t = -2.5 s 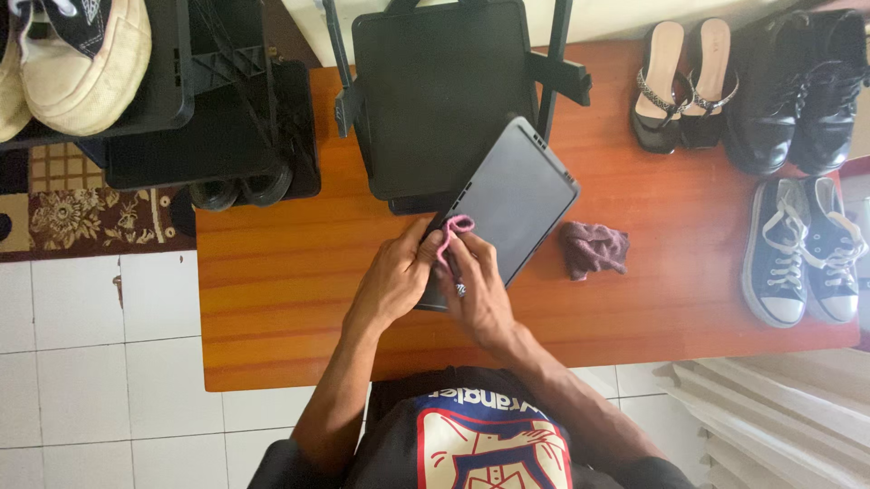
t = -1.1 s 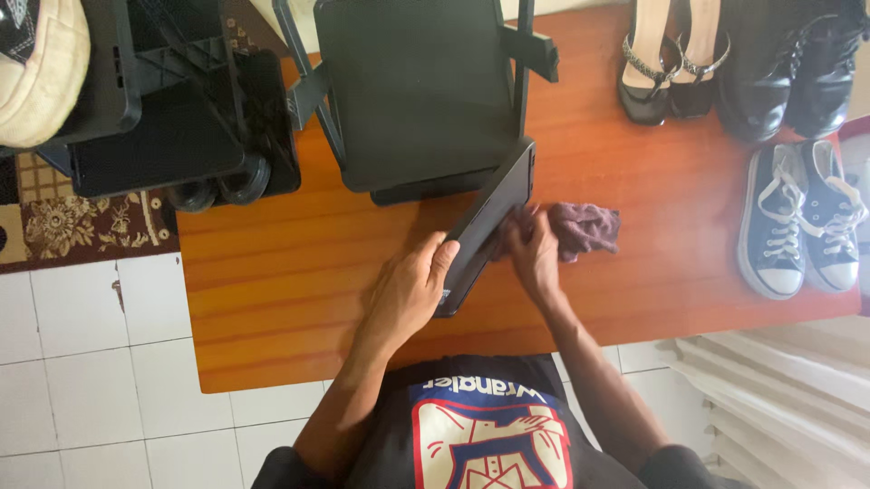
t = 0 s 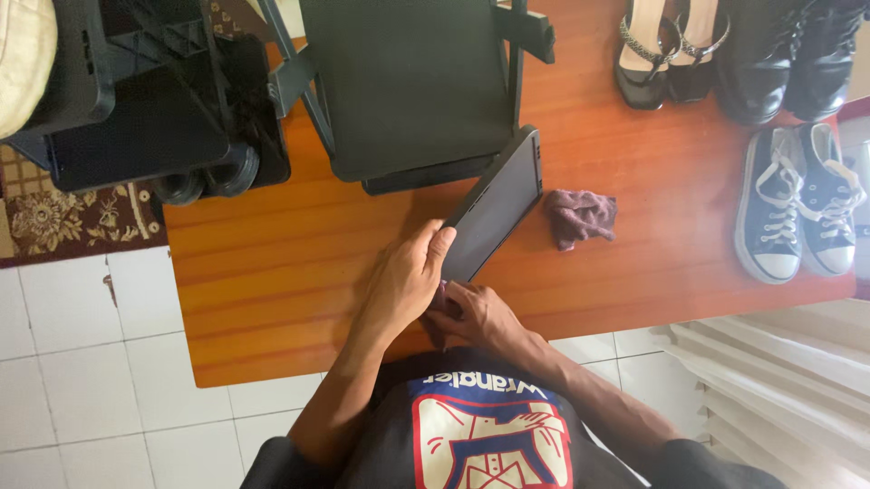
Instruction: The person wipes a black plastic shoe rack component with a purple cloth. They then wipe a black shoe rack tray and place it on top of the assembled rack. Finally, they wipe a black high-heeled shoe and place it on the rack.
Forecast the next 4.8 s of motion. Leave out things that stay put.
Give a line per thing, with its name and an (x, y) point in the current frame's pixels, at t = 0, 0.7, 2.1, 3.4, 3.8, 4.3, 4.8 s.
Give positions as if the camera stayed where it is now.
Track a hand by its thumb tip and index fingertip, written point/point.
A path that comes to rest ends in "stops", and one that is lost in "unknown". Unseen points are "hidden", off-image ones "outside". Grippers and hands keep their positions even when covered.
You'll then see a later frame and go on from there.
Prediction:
black plastic shoe rack tray with GOTO logo: (492, 211) (484, 223) (528, 222) (462, 256) (469, 257) (470, 257) (476, 257)
pinkish-purple cloth: (440, 307) (525, 210) (501, 243) (511, 186) (502, 187) (509, 183) (409, 201)
left hand: (450, 228)/(445, 226) (450, 236)/(443, 233) (440, 249)/(455, 238) (414, 263)/(383, 235) (440, 265)/(414, 213) (441, 263)/(416, 211) (445, 268)/(385, 206)
right hand: (431, 314)/(439, 306) (521, 211)/(527, 207) (513, 221)/(517, 193) (510, 185)/(512, 181) (493, 209)/(488, 181) (503, 197)/(500, 179) (420, 222)/(411, 199)

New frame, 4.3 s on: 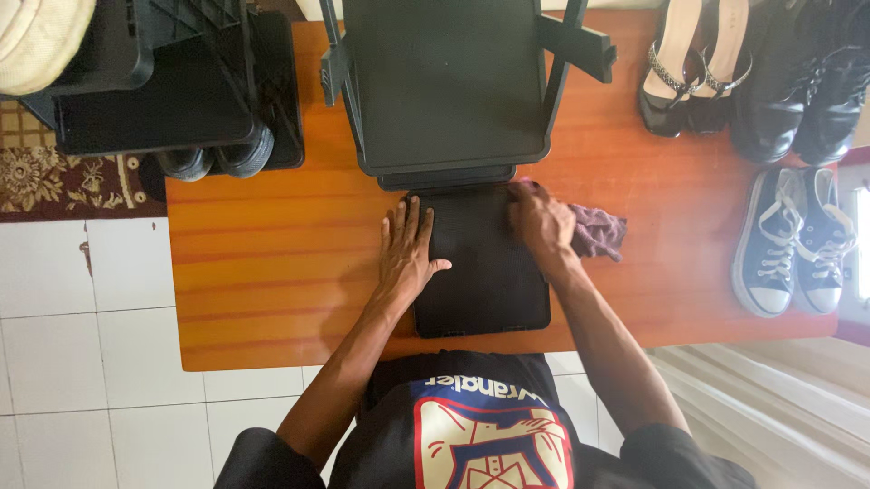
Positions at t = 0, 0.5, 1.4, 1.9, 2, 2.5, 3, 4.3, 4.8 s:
black plastic shoe rack tray with GOTO logo: (480, 261) (486, 261) (484, 267) (500, 255) (500, 254) (496, 258) (466, 222) (480, 225) (481, 228)
pinkish-purple cloth: (525, 190) (424, 199) (424, 272) (458, 257) (456, 262) (444, 271) (415, 235) (505, 286) (513, 280)
left hand: (450, 264)/(430, 209) (453, 269)/(399, 201) (403, 228)/(416, 206) (436, 229)/(423, 183) (433, 228)/(417, 185) (424, 194)/(418, 189) (387, 158)/(379, 144) (423, 213)/(424, 180) (424, 214)/(425, 180)
right hand: (517, 204)/(516, 185) (433, 221)/(426, 197) (436, 291)/(416, 273) (462, 275)/(453, 258) (459, 284)/(449, 264) (450, 300)/(436, 273) (421, 254)/(406, 231) (497, 287)/(502, 285) (513, 285)/(514, 273)

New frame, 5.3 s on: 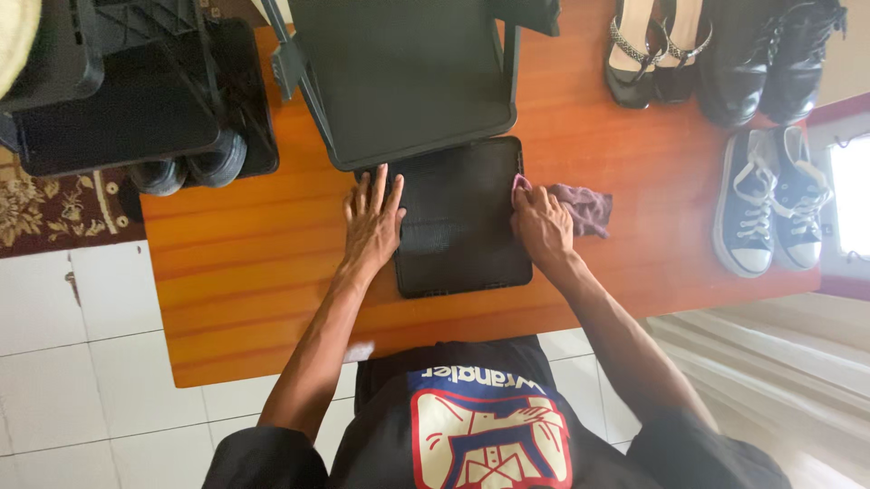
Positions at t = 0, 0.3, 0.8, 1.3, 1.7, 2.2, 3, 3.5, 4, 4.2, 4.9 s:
black plastic shoe rack tray with GOTO logo: (461, 219) (460, 221) (460, 221) (460, 223) (458, 221) (458, 220) (473, 210) (458, 214) (456, 211) (460, 205) outside
pinkish-purple cloth: (522, 189) (520, 245) (511, 221) (451, 162) (517, 150) (536, 215) (560, 254) (553, 237) (547, 233) (544, 232) (535, 226)
crumpled mauve cloth: (583, 211) (583, 211) (583, 211) (583, 211) (583, 211) (607, 233) (562, 184) stops
left hand: (404, 211)/(401, 179) (404, 211)/(400, 177) (405, 212)/(403, 180) (406, 214)/(403, 183) (407, 212)/(404, 179) (379, 233)/(396, 223) (383, 237)/(379, 234) (362, 228)/(374, 223) (353, 225)/(372, 223) (339, 223)/(358, 225) outside/(281, 6)
right hand: (517, 217)/(518, 198) (518, 262)/(516, 240) (511, 230)/(511, 218) (449, 172)/(444, 159) (517, 161)/(514, 151) (547, 228)/(528, 203) (553, 213)/(552, 208) (575, 194)/(552, 202) (567, 187)/(560, 159) (564, 188)/(583, 128) outside

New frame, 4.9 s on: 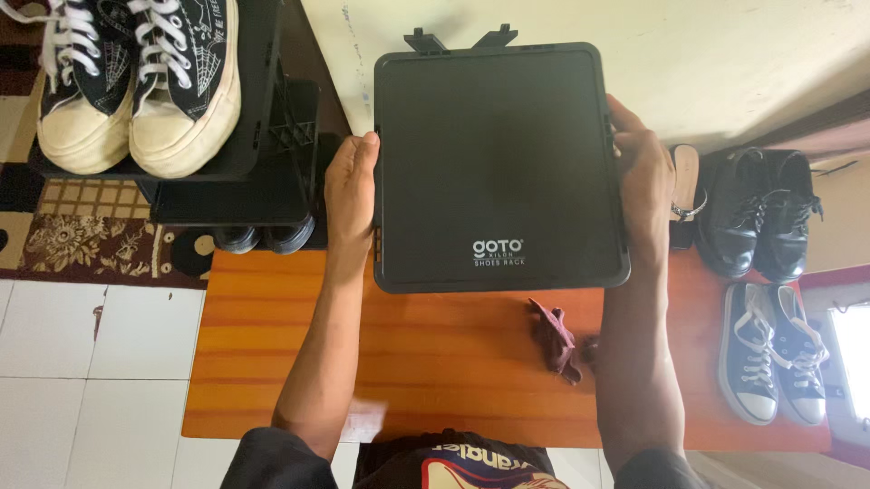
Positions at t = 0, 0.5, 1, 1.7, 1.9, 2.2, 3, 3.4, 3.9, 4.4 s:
black plastic shoe rack tray with GOTO logo: (496, 168) (492, 143) (480, 138) (473, 135) (471, 134) (471, 134) (459, 146) (470, 154) (466, 154) (460, 153)
black plastic tiered shoe rack: (462, 41) (462, 41) (462, 41) (462, 41) (462, 41) (462, 247) (479, 265) (464, 271) hidden hidden
left hand: (370, 136)/(383, 159) (364, 104)/(382, 128) (362, 94)/(379, 112) (365, 89)/(368, 90) (320, 157)/(330, 154) (477, 285)/(473, 257) (525, 231)/(529, 225) (533, 252)/(537, 245) (523, 260)/(530, 252) (519, 259)/(526, 256)
right hand: (630, 131)/(600, 97) (595, 116)/(581, 83) (592, 109)/(566, 76) (586, 109)/(568, 84) (600, 133)/(586, 115) (582, 199)/(578, 172) (544, 236)/(556, 195) (537, 243)/(546, 207) stops

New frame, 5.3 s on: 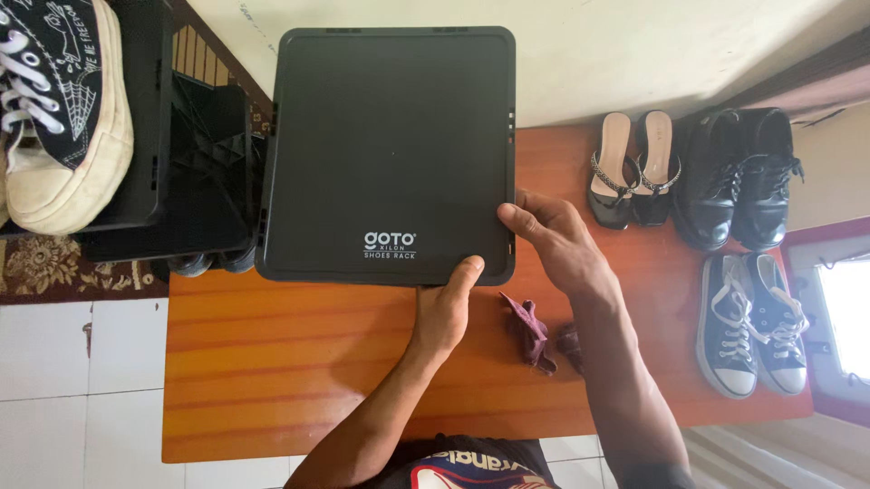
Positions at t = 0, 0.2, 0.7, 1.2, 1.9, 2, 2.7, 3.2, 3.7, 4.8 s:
black plastic shoe rack tray with GOTO logo: (390, 156) (388, 151) (391, 153) (382, 162) (391, 159) (398, 166) (425, 181) (417, 177) (418, 182) (537, 150)
left hand: (473, 261)/(476, 240) (467, 258)/(470, 235) (429, 266)/(442, 244) (424, 228)/(426, 224) (303, 344)/(335, 327) (252, 269)/(284, 243) (328, 90)/(324, 48) (329, 134)/(339, 114) (347, 161)/(348, 146) (457, 285)/(428, 277)
right hand: (504, 208)/(485, 201) (500, 208)/(482, 207) (519, 187)/(506, 193) (535, 123)/(507, 115) (514, 120)/(492, 135) (520, 112)/(498, 123) (484, 95)/(475, 67) (496, 105)/(493, 97) (482, 301)/(469, 292) (677, 220)/(673, 215)

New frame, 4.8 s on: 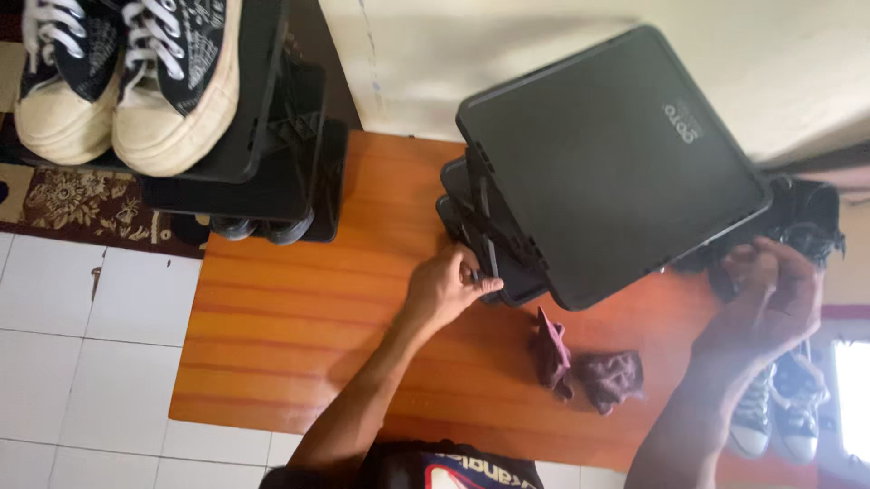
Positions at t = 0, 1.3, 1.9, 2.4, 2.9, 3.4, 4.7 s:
black plastic shoe rack tray with GOTO logo: (612, 166) (614, 154) (625, 156) (622, 159) (621, 160) (617, 164) (534, 192)
black plastic tiered shoe rack: (492, 242) (483, 248) (495, 224) (496, 227) (496, 228) (487, 248) hidden
left hand: (500, 285)/(469, 273) (477, 156)/(490, 152) (534, 281)/(518, 229) (539, 264)/(524, 230) (500, 232)/(493, 216) (466, 154)/(482, 149) (440, 89)/(457, 95)
right hand: (745, 255)/(741, 250) (504, 187)/(509, 147) (555, 293)/(572, 230) (558, 289)/(562, 238) (532, 300)/(555, 240) (493, 212)/(492, 150) (630, 90)/(626, 113)

